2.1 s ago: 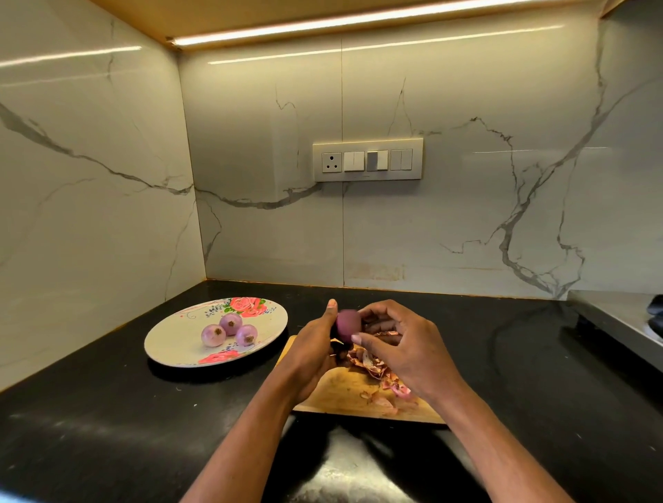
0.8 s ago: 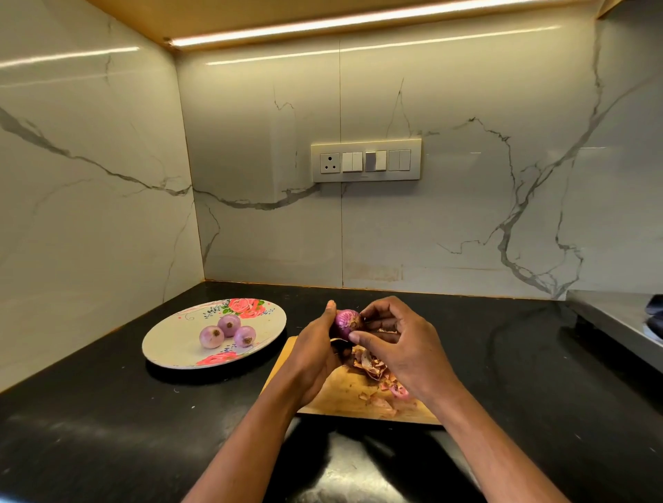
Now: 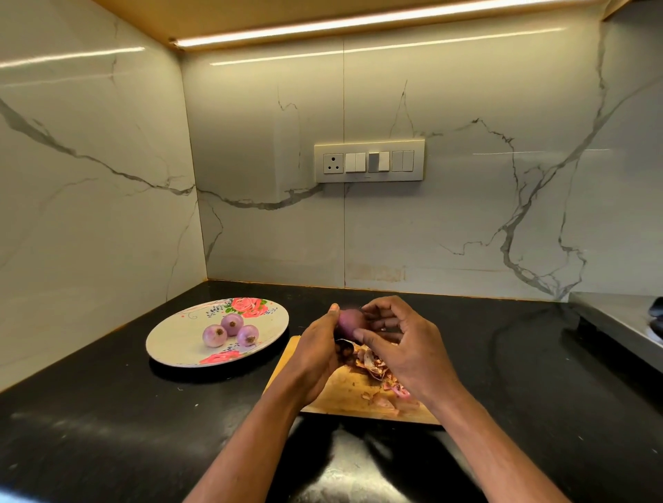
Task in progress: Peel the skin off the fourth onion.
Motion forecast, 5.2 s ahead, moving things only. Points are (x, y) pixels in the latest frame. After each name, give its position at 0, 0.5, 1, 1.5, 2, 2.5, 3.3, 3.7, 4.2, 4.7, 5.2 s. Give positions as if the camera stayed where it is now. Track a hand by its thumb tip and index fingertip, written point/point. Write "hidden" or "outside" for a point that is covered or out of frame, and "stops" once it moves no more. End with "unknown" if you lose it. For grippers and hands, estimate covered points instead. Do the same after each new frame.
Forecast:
small red onion: (351, 322) (360, 322) (368, 312) (371, 309) (364, 311) (364, 314) (362, 314) (365, 311) stops
left hand: (335, 306)/(364, 321) (355, 305)/(360, 315) (355, 314)/(362, 303) (366, 318)/(363, 299) (365, 325)/(357, 297) (373, 330)/(360, 298) (371, 328)/(361, 299) (369, 328)/(356, 301) (374, 328)/(365, 311) (365, 322)/(362, 303) (364, 320)/(363, 303)
right hand: (354, 333)/(362, 309) (371, 327)/(368, 313) (380, 310)/(378, 299) (376, 317)/(375, 292) (378, 319)/(373, 301) (378, 322)/(377, 303) (377, 321)/(376, 301) (380, 319)/(379, 299) (385, 318)/(384, 310) stops

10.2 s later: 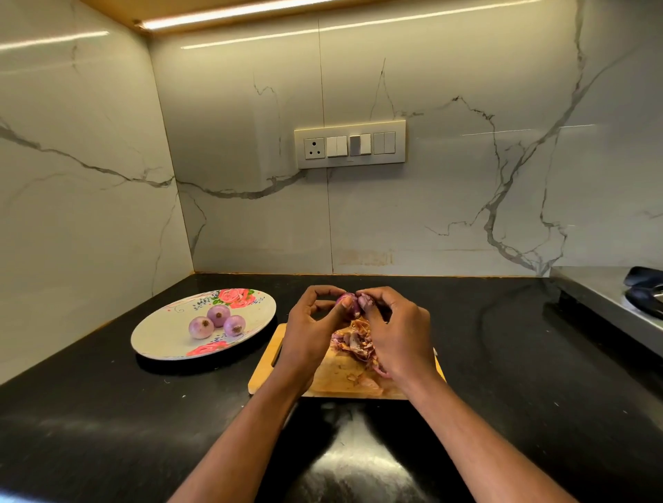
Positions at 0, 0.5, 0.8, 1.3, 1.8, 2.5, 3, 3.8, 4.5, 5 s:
small red onion: (350, 305) (353, 306) (352, 309) (356, 311) (342, 304) (352, 317) (352, 321) (349, 306) (351, 312) (348, 304)
left hand: (349, 299)/(343, 291) (345, 297)/(341, 293) (343, 299)/(344, 301) (345, 301)/(349, 301) (338, 297)/(338, 292) (354, 314)/(350, 304) (358, 323)/(353, 315) (347, 303)/(344, 295) (340, 307)/(347, 302) (360, 311)/(347, 292)
right hand: (364, 298)/(361, 290) (356, 298)/(355, 289) (358, 301)/(357, 288) (368, 300)/(364, 294) (368, 297)/(361, 289) (361, 310)/(355, 295) (356, 317)/(356, 307) (357, 306)/(355, 293) (356, 314)/(358, 300) (359, 297)/(355, 286)

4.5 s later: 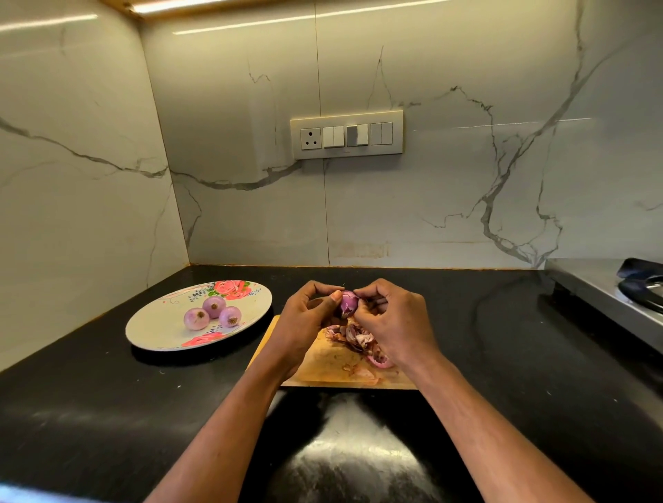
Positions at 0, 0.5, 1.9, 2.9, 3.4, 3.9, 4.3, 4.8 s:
left hand: (336, 298)/(343, 293) (356, 302)/(343, 284) (345, 295)/(339, 282) (346, 298)/(338, 282) (343, 291)/(338, 283) (346, 297)/(341, 287) (338, 293)/(339, 284) (342, 299)/(334, 284)
right hand: (351, 304)/(354, 291) (355, 288)/(351, 277) (362, 289)/(361, 284) (355, 303)/(355, 291) (358, 299)/(357, 292) (348, 303)/(352, 292) (353, 301)/(353, 292) (347, 305)/(348, 292)

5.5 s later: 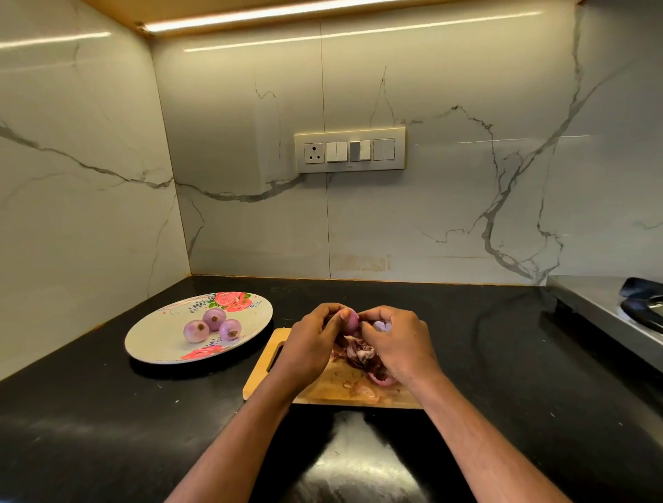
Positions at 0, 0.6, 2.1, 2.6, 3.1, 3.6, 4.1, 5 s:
small red onion: (348, 322) (337, 319) (334, 320) (310, 307) (333, 316) (344, 314) (345, 311) (329, 310)
left hand: (342, 310)/(349, 305) (343, 314)/(337, 305) (332, 310)/(334, 308) (305, 291)/(310, 300) (334, 304)/(329, 305) (343, 309)/(335, 305) (339, 306)/(340, 299) (342, 317)/(323, 295)
right hand: (356, 317)/(355, 314) (347, 320)/(347, 309) (345, 323)/(337, 305) (345, 322)/(340, 322) (339, 320)/(341, 306) (354, 313)/(354, 310) (355, 307)/(357, 304) (354, 317)/(349, 296)

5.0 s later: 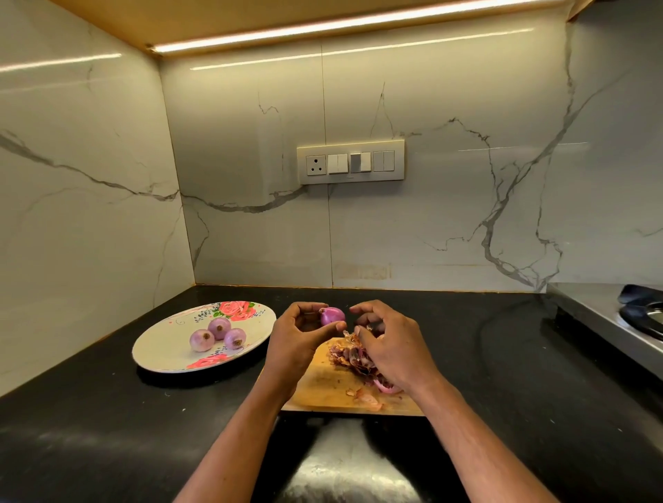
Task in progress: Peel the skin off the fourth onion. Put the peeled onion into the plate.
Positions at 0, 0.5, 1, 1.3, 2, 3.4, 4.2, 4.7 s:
small red onion: (331, 318) (337, 326) (345, 323) (334, 323) (334, 322) (322, 326) (196, 340) (208, 339)
left hand: (344, 325)/(326, 304) (350, 339)/(336, 308) (356, 338)/(345, 308) (346, 324)/(335, 306) (342, 315)/(333, 306) (273, 331)/(273, 322) (164, 351)/(171, 339) (217, 341)/(219, 330)
right hand: (356, 326)/(351, 305) (349, 318)/(349, 308) (373, 306)/(365, 306) (365, 317)/(361, 321) (341, 335)/(343, 314) (313, 340)/(325, 315) (201, 353)/(210, 326) (257, 333)/(262, 332)

